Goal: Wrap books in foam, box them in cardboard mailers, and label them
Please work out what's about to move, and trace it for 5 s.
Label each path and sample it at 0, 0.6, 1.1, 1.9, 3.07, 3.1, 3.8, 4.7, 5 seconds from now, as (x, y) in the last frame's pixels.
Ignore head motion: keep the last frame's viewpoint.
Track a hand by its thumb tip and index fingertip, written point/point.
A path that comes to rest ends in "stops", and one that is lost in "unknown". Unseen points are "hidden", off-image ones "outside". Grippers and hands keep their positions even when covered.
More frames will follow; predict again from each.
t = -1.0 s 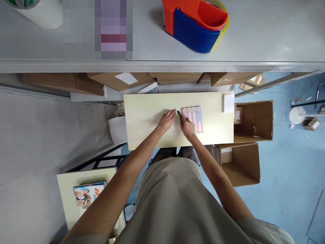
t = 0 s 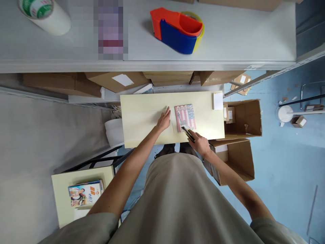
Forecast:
yellow and black utility knife: (188, 134) (219, 36) (226, 37) stops
foam-wrapped book with flag cover: (185, 117) (185, 117) (185, 117) (187, 118) (177, 110) (177, 110) (181, 120) (186, 118) (180, 119)
left hand: (169, 120)/(172, 111) (222, 60)/(230, 39) (177, 108)/(177, 104) (177, 124)/(176, 121) (181, 122)/(179, 112) (184, 124)/(180, 112) (174, 121)/(172, 120) (179, 125)/(178, 119) (172, 125)/(169, 118)
right hand: (189, 139)/(189, 130) (222, 40)/(224, 36) (220, 75)/(215, 71) (189, 117)/(190, 117) (173, 123)/(172, 116) (176, 121)/(174, 117) (194, 113)/(187, 116) (197, 114)/(192, 108) (187, 117)/(184, 113)

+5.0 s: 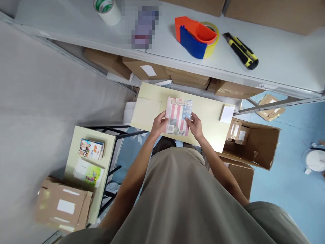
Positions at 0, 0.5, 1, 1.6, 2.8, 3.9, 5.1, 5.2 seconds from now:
foam-wrapped book with flag cover: (179, 116) (152, 106) (148, 98) stops
cardboard mailer box with white label: (65, 205) (65, 205) (65, 205) (65, 205) (63, 211) outside (168, 114) (169, 112)
left hand: (169, 119)/(170, 112) (143, 107)/(145, 109) (140, 100)/(143, 98) (121, 120)/(121, 111) (75, 222)/(74, 220) (1, 240)/(11, 233) (145, 112)/(143, 108) unknown
right hand: (184, 116)/(186, 112) (158, 107)/(162, 104) (154, 101)/(157, 98) (143, 105)/(147, 104) (85, 194)/(88, 190) (19, 204)/(40, 186) (194, 124)/(197, 122) (193, 124)/(198, 121)

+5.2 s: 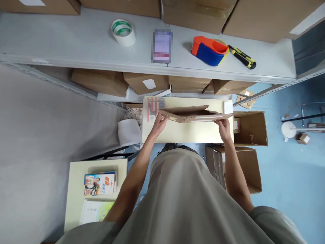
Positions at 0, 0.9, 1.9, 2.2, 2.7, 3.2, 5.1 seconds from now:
cardboard mailer box with white label: (193, 115) (196, 109) (194, 110) (193, 108) (193, 108) (193, 108) (190, 111)
right hand: (216, 119)/(217, 116) (212, 107)/(208, 108) (206, 108)/(204, 107) (207, 106)/(205, 106) (209, 107)/(206, 101) (205, 108)/(204, 110) (203, 106)/(197, 110)

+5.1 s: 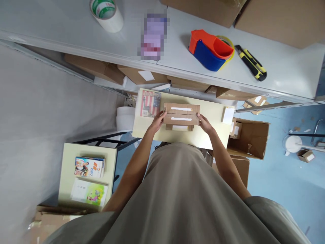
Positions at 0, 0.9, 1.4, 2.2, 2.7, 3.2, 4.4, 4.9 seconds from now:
cardboard mailer box with white label: (181, 116) (182, 118) (186, 122) (186, 122) (186, 122) (186, 122) (177, 118) (178, 117)
orange and blue tape dispenser: (211, 50) (211, 50) (211, 50) (175, 115) (172, 127) (174, 129) (183, 114) (184, 115)
left hand: (167, 111)/(166, 110) (168, 114)/(165, 111) (163, 97)/(158, 87) (173, 131)/(170, 130) (157, 131)/(155, 120) (161, 124)/(160, 126) (165, 114)/(166, 118) (171, 119)/(172, 113)
right hand: (197, 113)/(193, 114) (196, 115)/(198, 110) (207, 83)/(213, 66) (172, 128)/(169, 119) (174, 138)/(175, 130) (174, 135)/(176, 130) (170, 112)/(186, 117) (171, 115)/(188, 117)

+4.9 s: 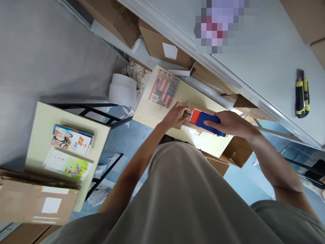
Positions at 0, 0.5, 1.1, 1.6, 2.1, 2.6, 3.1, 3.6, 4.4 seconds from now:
cardboard mailer box with white label: (196, 119) (198, 121) (202, 122) (202, 122) (202, 124) (205, 126) (220, 144) (206, 130) (221, 123)
orange and blue tape dispenser: (207, 123) (213, 125) (237, 137) (230, 132) (222, 130) (233, 128) (270, 65) (272, 62) (272, 62)
left hand: (186, 118)/(189, 111) (182, 119)/(186, 113) (183, 119)/(186, 112) (183, 119)/(185, 111) (184, 119)/(186, 111) (186, 117)/(188, 107) (274, 98)/(293, 85) (188, 118)/(186, 118) (191, 123)/(188, 120)
right hand: (201, 123)/(214, 129) (209, 128)/(219, 133) (237, 138)/(246, 144) (230, 135)/(237, 137) (220, 132)/(225, 132) (237, 134)/(239, 134) (275, 74)/(276, 63) (218, 126)/(219, 122) (222, 140)/(219, 136)

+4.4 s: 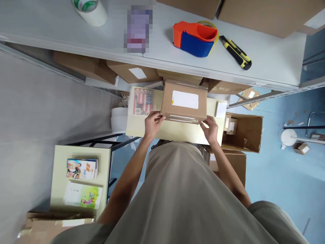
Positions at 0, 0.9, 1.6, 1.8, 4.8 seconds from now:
foam-wrapped book with flag cover: (143, 102) (143, 102) (143, 102) (143, 102) (134, 98)
cardboard mailer box with white label: (184, 103) (180, 108) (180, 110) (180, 110) (182, 113)
right hand: (199, 120)/(200, 119) (205, 110)/(198, 111) (187, 116)/(199, 111) (183, 116)/(200, 109) (130, 99)/(131, 99)

